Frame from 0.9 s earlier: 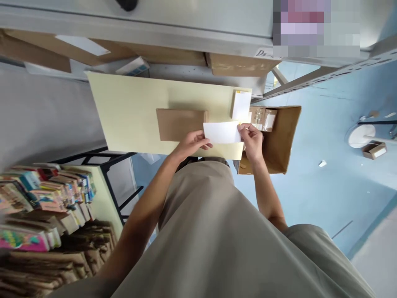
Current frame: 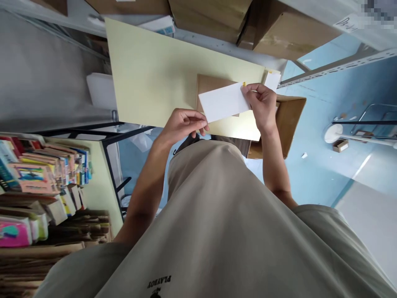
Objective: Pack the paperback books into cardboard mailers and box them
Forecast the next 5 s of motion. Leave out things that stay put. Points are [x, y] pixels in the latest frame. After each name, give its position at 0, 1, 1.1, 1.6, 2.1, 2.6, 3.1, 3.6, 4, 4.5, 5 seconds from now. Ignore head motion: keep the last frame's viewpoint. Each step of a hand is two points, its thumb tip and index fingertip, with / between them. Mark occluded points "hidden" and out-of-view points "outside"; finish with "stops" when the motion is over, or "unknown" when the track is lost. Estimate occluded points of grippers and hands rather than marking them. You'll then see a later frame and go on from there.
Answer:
white shipping label: [225, 102] [150, 124] [147, 124] [170, 113] [196, 115] [208, 108] [218, 107] [204, 127] [218, 118] [220, 99] [218, 98]
left hand: [209, 123]/[206, 126] [152, 130]/[154, 131] [149, 132]/[151, 131] unknown
right hand: [245, 87]/[241, 93] [140, 131]/[153, 132] [142, 128]/[152, 132] [178, 115]/[187, 123] [205, 118]/[209, 124] [194, 128]/[194, 123] [235, 104]/[235, 111] [219, 140]/[216, 145] [232, 120]/[232, 123] [232, 97]/[233, 105] [230, 100]/[231, 104]

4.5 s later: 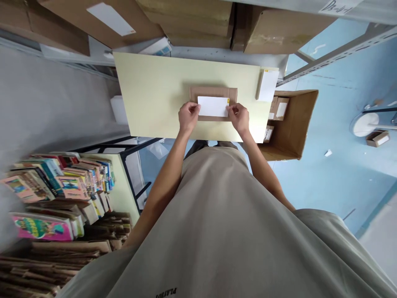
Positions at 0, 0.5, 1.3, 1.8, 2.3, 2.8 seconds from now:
right hand: [225, 103]/[228, 110] [226, 105]/[227, 109] [229, 105]/[228, 108] [204, 126]/[210, 109] [200, 123]/[199, 106] [198, 123]/[198, 106]

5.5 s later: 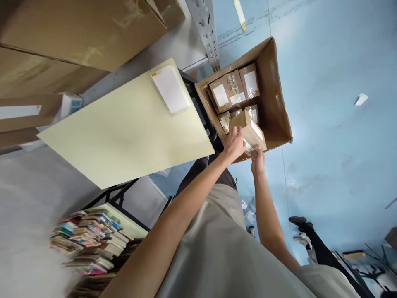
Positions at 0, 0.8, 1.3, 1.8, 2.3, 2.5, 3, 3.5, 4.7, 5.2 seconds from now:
white shipping label: [257, 131] [230, 140] [211, 147] hidden hidden hidden hidden hidden hidden hidden
brown cardboard mailer: [247, 132] [227, 140] [213, 146] hidden hidden hidden hidden hidden hidden hidden
small peach paperback book: [60, 248] [60, 248] [60, 248] [60, 248] [60, 248] [60, 248] [62, 247] [71, 236] [55, 210] [46, 196]

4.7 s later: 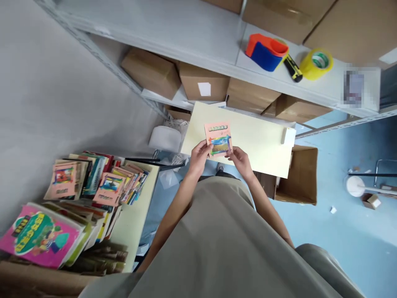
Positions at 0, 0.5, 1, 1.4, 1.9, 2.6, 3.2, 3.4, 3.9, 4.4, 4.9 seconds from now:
small peach paperback book: [219, 139] [243, 130] [241, 137] [237, 132] [244, 136] [243, 130] [244, 139] [241, 140] [241, 136] [239, 134] [243, 137]
left hand: [214, 143]/[213, 140] [251, 144]/[246, 140] [236, 139]/[232, 141] [240, 139]/[237, 138] [240, 136]/[236, 136] [246, 140]/[244, 138] [238, 140]/[236, 139] [238, 140]/[233, 140] [240, 143]/[233, 134] [235, 136]/[230, 132] [239, 136]/[230, 139]
right hand: [227, 150]/[227, 150] [243, 139]/[244, 136] [252, 134]/[246, 137] [244, 138]/[241, 134] [260, 134]/[251, 134] [249, 139]/[244, 135] [257, 138]/[247, 138] [253, 139]/[248, 132] [250, 137]/[243, 138] [252, 135]/[246, 136] [257, 135]/[251, 138]

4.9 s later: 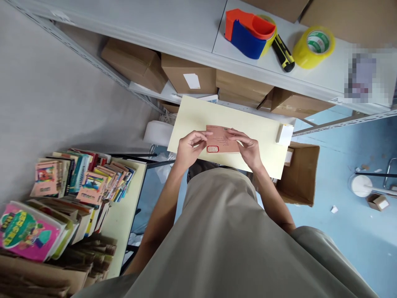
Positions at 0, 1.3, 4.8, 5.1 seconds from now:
small peach paperback book: [222, 139] [221, 135] hidden [192, 111]
white foam wrap sheet: hidden hidden [183, 133] [170, 128]
left hand: [211, 140]/[205, 142] [204, 128]/[209, 132] [182, 136]/[183, 136] [167, 135]/[168, 138]
right hand: [232, 140]/[228, 141] [242, 130]/[227, 142] [186, 127]/[188, 126] [171, 124]/[174, 124]

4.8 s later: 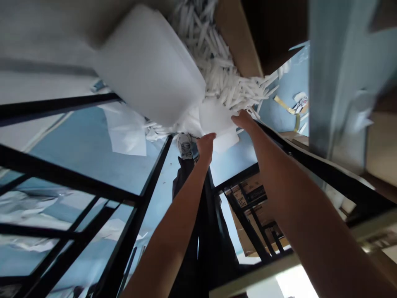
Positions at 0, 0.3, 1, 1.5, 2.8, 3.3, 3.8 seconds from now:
small peach paperback book: hidden [347, 238] [347, 238] [347, 238] [347, 238] [348, 238] outside
white foam wrap sheet: [218, 124] [224, 138] hidden hidden [289, 254] [278, 240] [282, 241]
left hand: [214, 136]/[215, 135] [208, 154]/[203, 158] unknown
right hand: [230, 119]/[233, 116] [230, 126]/[235, 130] unknown

